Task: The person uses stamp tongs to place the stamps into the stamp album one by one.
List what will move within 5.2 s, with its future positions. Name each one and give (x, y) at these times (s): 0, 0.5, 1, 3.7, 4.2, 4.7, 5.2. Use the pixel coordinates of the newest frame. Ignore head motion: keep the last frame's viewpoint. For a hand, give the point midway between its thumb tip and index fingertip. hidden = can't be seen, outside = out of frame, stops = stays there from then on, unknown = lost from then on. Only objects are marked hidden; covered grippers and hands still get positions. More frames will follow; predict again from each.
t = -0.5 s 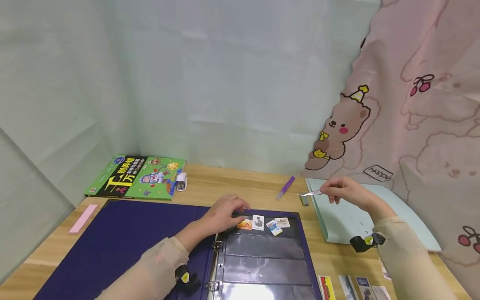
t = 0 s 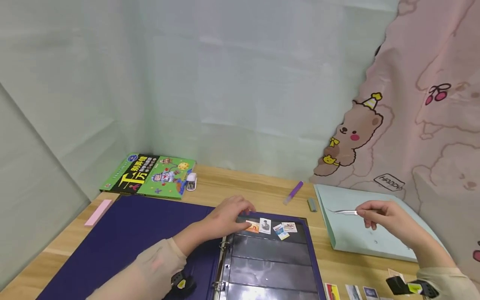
metal stamp tongs: (349, 212) (371, 230) (381, 255) hidden (425, 292) (423, 294) (421, 289)
white and peach picture stamp: (395, 276) (395, 276) (395, 276) (395, 276) (389, 271) (384, 274) (384, 274)
left hand: (245, 220) (245, 236) (242, 246) (237, 248) stops
right hand: (352, 214) (372, 235) (381, 258) unknown

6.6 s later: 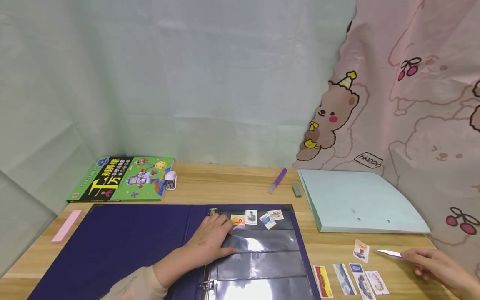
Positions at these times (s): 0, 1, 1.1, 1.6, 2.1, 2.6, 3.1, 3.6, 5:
metal stamp tongs: (393, 253) (384, 254) (385, 253) (384, 250) (385, 236) (379, 228) (365, 222) (338, 212) (305, 209)
white and peach picture stamp: (361, 251) (352, 256) (352, 256) (351, 253) (350, 239) (344, 231) (331, 226) (306, 217) (275, 218)
right hand: (395, 256) (386, 255) (386, 255) (387, 250) (388, 238) (382, 229) (367, 223) (339, 213) (305, 209)

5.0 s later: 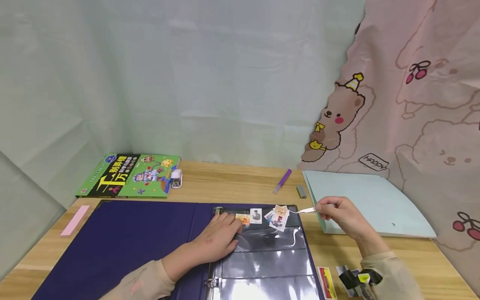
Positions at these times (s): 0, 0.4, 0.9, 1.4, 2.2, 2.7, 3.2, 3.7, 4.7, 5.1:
metal stamp tongs: (310, 210) (302, 209) (289, 205) (279, 205) (270, 212) (269, 214) (269, 213) (268, 213) stops
white and peach picture stamp: (279, 218) (272, 217) (261, 214) (253, 216) (245, 228) (244, 232) stops
left hand: (230, 238) (231, 236) (231, 235) (232, 233) (232, 232) stops
right hand: (309, 210) (302, 208) (289, 205) (278, 204) (269, 210) (266, 212) (268, 210) (267, 211) (267, 211) (263, 213)

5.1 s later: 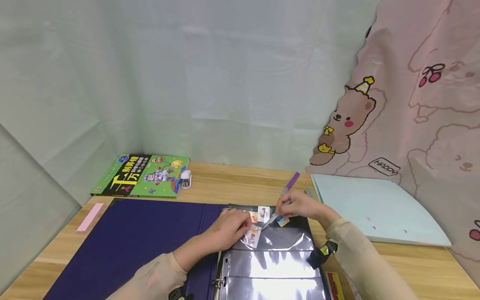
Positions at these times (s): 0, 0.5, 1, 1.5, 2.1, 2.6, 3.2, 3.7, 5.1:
metal stamp tongs: (273, 218) (272, 218) (272, 220) (272, 217) (269, 217) (280, 213) (301, 209) (324, 217) (369, 273)
right hand: (270, 215) (268, 216) (268, 218) (269, 214) (266, 214) (279, 209) (301, 208) (326, 217) (374, 273)

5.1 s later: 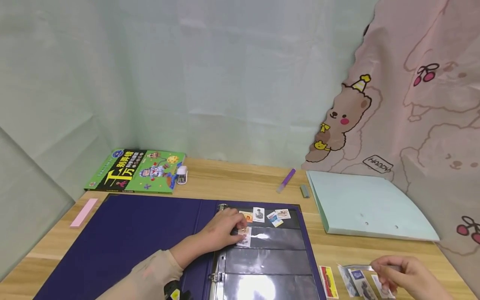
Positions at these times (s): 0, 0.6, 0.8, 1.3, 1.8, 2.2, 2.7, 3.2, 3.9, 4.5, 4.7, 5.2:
metal stamp tongs: (361, 268) (367, 284) (364, 282) (357, 279) (353, 279) (353, 278) (356, 270) (352, 250) (337, 231) (315, 216) (308, 212) (291, 210)
long red and yellow stamp: (329, 282) (329, 282) (329, 282) (329, 282) (329, 282) (328, 282) (329, 274) (323, 252) (309, 230) (288, 214) (281, 210) (268, 211)
right hand: (366, 268) (371, 285) (368, 283) (361, 280) (357, 278) (358, 276) (362, 271) (355, 252) (338, 232) (313, 218) (305, 214) (290, 211)

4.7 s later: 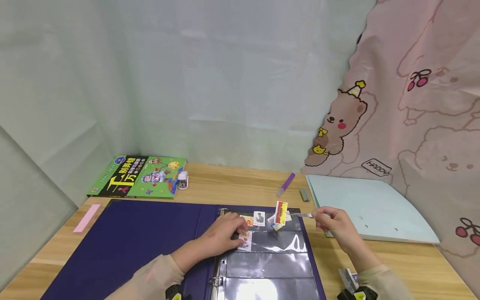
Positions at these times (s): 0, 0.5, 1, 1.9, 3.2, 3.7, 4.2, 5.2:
metal stamp tongs: (307, 215) (291, 213) (286, 216) (285, 215) (283, 224) (282, 226) (282, 226) (279, 221)
long red and yellow stamp: (281, 212) (268, 213) (263, 219) (264, 219) (261, 233) stops
right hand: (305, 217) (289, 214) (284, 216) (285, 213) (282, 224) (281, 223) (282, 222) (279, 219)

